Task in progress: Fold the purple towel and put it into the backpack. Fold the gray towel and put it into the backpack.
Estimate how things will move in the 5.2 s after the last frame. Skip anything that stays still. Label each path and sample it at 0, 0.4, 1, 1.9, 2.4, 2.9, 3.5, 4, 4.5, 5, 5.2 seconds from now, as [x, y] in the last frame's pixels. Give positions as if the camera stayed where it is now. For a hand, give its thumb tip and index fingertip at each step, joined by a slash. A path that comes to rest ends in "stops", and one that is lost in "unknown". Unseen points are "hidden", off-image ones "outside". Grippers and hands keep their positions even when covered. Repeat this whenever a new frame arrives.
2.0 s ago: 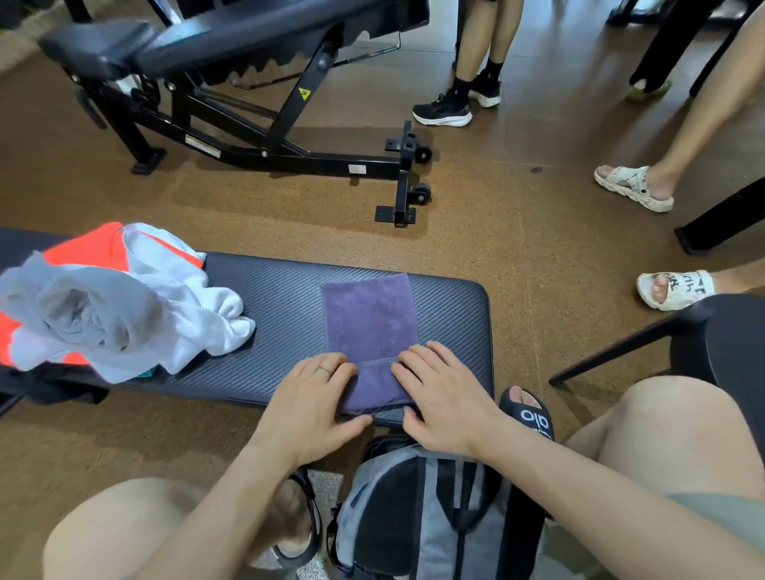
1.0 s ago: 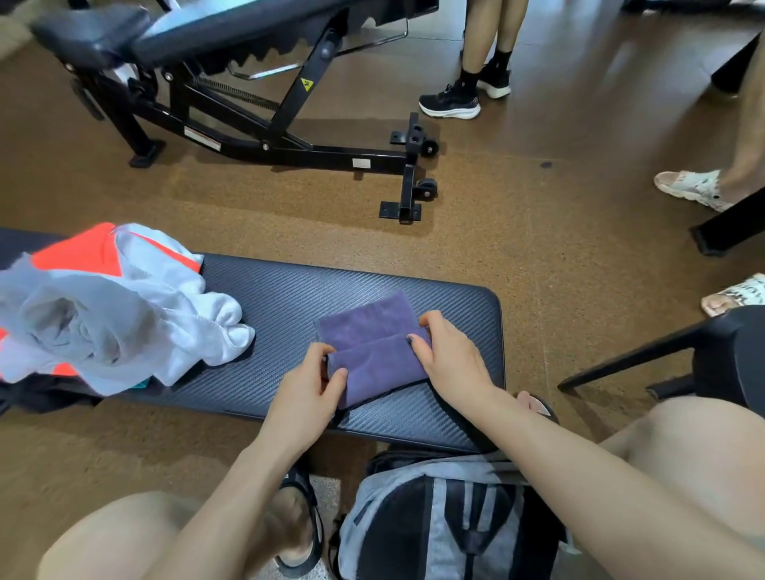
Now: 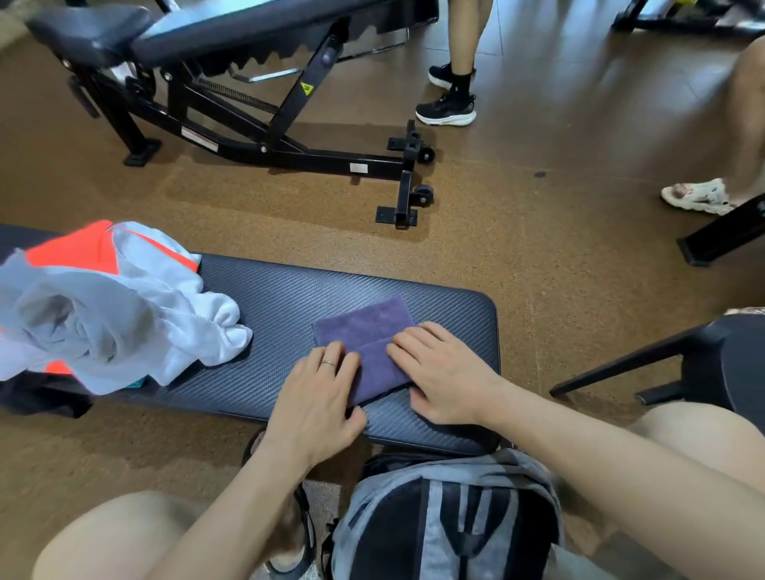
purple towel: [368, 349] [370, 357] [372, 356] [470, 388] [470, 459] [426, 540] [413, 490] [376, 577] hidden hidden hidden
gray and black backpack: [442, 524] [442, 524] [442, 524] [456, 567] outside outside outside outside [398, 572] [405, 555] [408, 537]
left hand: [356, 410]/[347, 378] [325, 365]/[316, 375] [333, 365]/[333, 340] [433, 515]/[416, 473] outside outside outside outside [377, 507]/[357, 474] [352, 498]/[345, 482] [365, 478]/[349, 462]
right hand: [414, 388]/[404, 360] [411, 349]/[401, 340] [399, 332]/[420, 320] [468, 368]/[474, 348] [471, 456]/[467, 428] [447, 531]/[432, 521] [430, 485]/[430, 472] outside/[392, 555] [430, 516]/[428, 492] [470, 495]/[467, 469] [484, 481]/[477, 466]

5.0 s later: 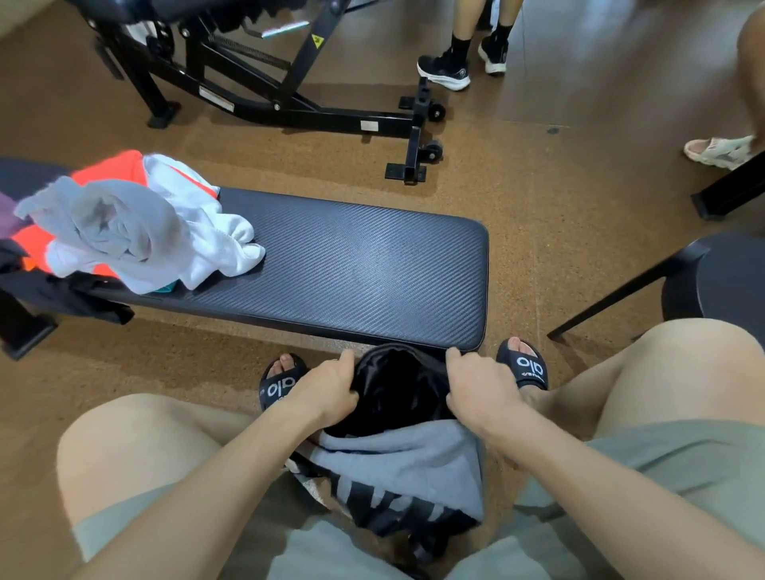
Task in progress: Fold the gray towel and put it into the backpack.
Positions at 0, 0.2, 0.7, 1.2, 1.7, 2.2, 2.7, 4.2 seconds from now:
gray and black backpack: [400, 452] [403, 438] [407, 428] stops
gray towel: [110, 222] [110, 222] [110, 222] [106, 214] [118, 197] [283, 268] [395, 323] [378, 299]
left hand: [351, 386]/[345, 372] [363, 371]/[348, 357] [330, 314]/[322, 315] [185, 242]/[123, 222] [157, 211]/[151, 224] [233, 164]/[235, 188] [375, 261]/[348, 247] [375, 215]/[385, 218]
right hand: [454, 385]/[453, 365] [466, 373]/[461, 361] [385, 325]/[398, 317] [252, 269]/[257, 236] [178, 201]/[183, 196] [284, 166]/[298, 186] [371, 222]/[374, 235] [392, 192]/[384, 196]

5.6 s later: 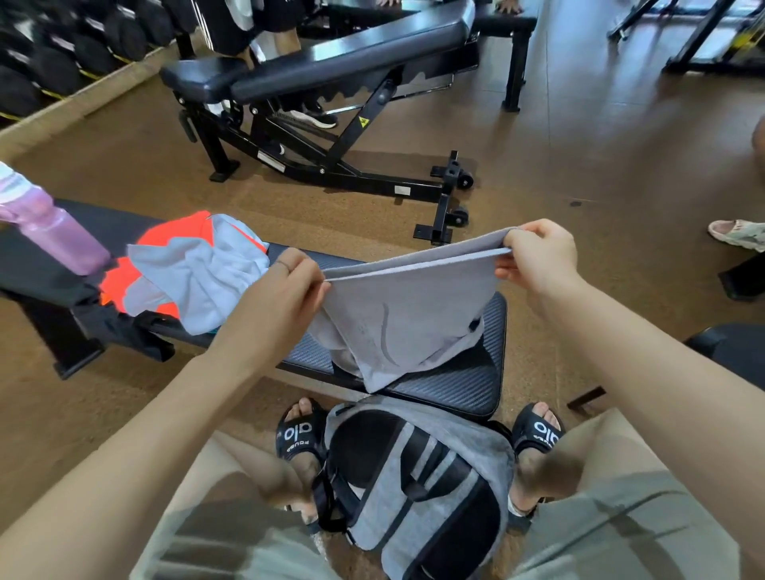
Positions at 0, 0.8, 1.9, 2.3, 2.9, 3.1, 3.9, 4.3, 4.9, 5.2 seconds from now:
gray towel: [404, 313] [387, 333] [391, 331] [394, 334] [401, 334] [410, 320] [422, 296] [431, 292] [423, 258] [418, 270]
left hand: [323, 282]/[314, 290] [355, 280]/[350, 284] [350, 273]/[339, 279] [387, 264]/[364, 251] [389, 280]/[378, 268] [385, 291]/[381, 286] [338, 302]/[328, 308] [333, 307]/[316, 316] [294, 240]/[279, 256] [295, 269]/[283, 271]
right hand: [516, 244]/[510, 238] [417, 288]/[414, 281] [426, 285]/[433, 286] [393, 279]/[385, 269] [408, 256]/[400, 258] [419, 239]/[411, 240] [496, 194]/[486, 196] [527, 197]/[517, 192] [545, 174]/[540, 170] [534, 202]/[527, 202]

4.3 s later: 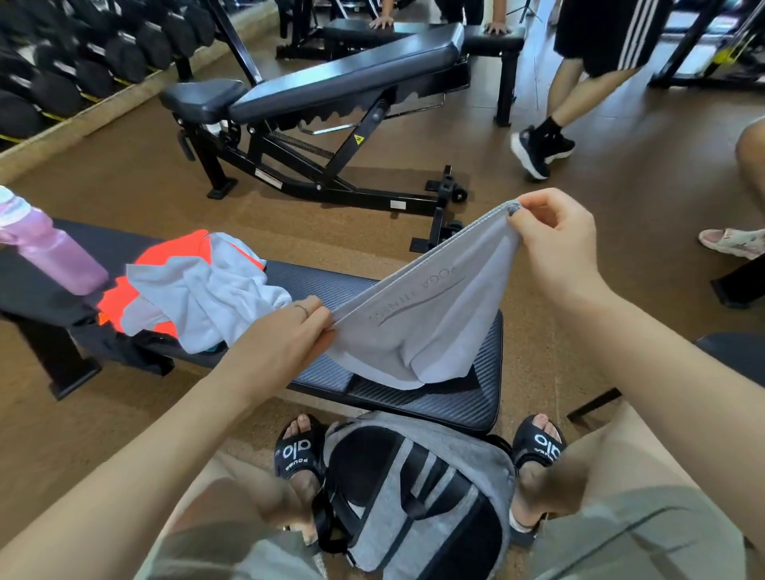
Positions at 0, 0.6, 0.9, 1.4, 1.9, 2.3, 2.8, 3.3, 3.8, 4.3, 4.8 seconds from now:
gray towel: [427, 309] [417, 275] [413, 286] [417, 304] [412, 268] [394, 290] [393, 275] [393, 243] [408, 345] [415, 355] [415, 355]
left hand: [330, 325]/[313, 333] [291, 261]/[276, 275] [292, 288]/[280, 291] [320, 310]/[296, 319] [273, 246]/[269, 240] [258, 240]/[268, 237] [276, 236]/[278, 236] [297, 287]/[302, 283] [336, 374]/[338, 360] [371, 301]/[373, 287] [353, 272]/[354, 278]
right hand: [517, 214]/[507, 209] [534, 193]/[528, 189] [524, 218]/[517, 219] [525, 236]/[520, 237] [545, 202]/[534, 192] [523, 218]/[511, 216] [510, 212]/[500, 211] [505, 275]/[499, 276] [498, 390]/[491, 395] [454, 281]/[466, 272] [454, 291]/[461, 274]

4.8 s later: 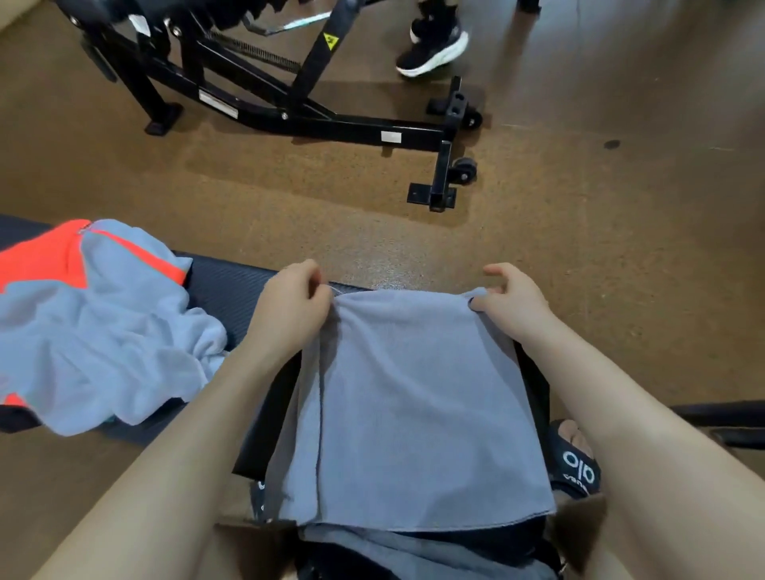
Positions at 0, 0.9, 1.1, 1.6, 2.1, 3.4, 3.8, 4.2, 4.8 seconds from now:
gray towel: [416, 409] [411, 402] [411, 403] [415, 405] [413, 402] [404, 399] [404, 407] stops
left hand: [318, 286]/[320, 296] [313, 281]/[316, 296] [297, 277]/[305, 289] [318, 311]/[333, 312] [303, 284]/[284, 292] [286, 416]/[264, 396] [268, 470]/[248, 483] [257, 498]/[238, 519] [263, 494]/[258, 503]
right hand: [474, 301]/[483, 270] [508, 296]/[499, 288] [513, 297]/[506, 292] [513, 296]/[506, 291] [518, 295]/[508, 296] [516, 366]/[529, 332] [526, 481]/[548, 482] [530, 509]/[544, 529] [541, 512]/[553, 534]

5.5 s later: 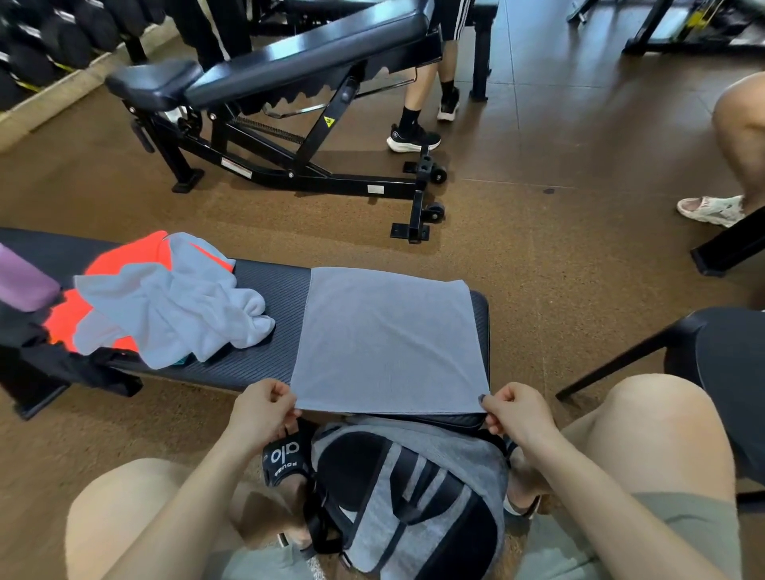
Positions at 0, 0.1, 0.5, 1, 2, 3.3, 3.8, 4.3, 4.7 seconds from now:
gray towel: [390, 343] [389, 343] [389, 347] [385, 346] [391, 346] [368, 334] [367, 341] stops
left hand: [291, 399]/[292, 403] [291, 397]/[291, 401] [294, 380]/[287, 376] [440, 340]/[431, 305] [475, 447]/[470, 417] [298, 373]/[301, 360] [303, 365]/[302, 367] [289, 364]/[289, 363] [287, 366]/[289, 366]
right hand: [483, 398]/[494, 407] [483, 399]/[495, 408] [481, 410]/[490, 411] [461, 335]/[477, 309] [474, 279]/[469, 276] [399, 250]/[396, 255] [374, 262]/[382, 266] [365, 246]/[374, 251] [366, 256]/[375, 259]

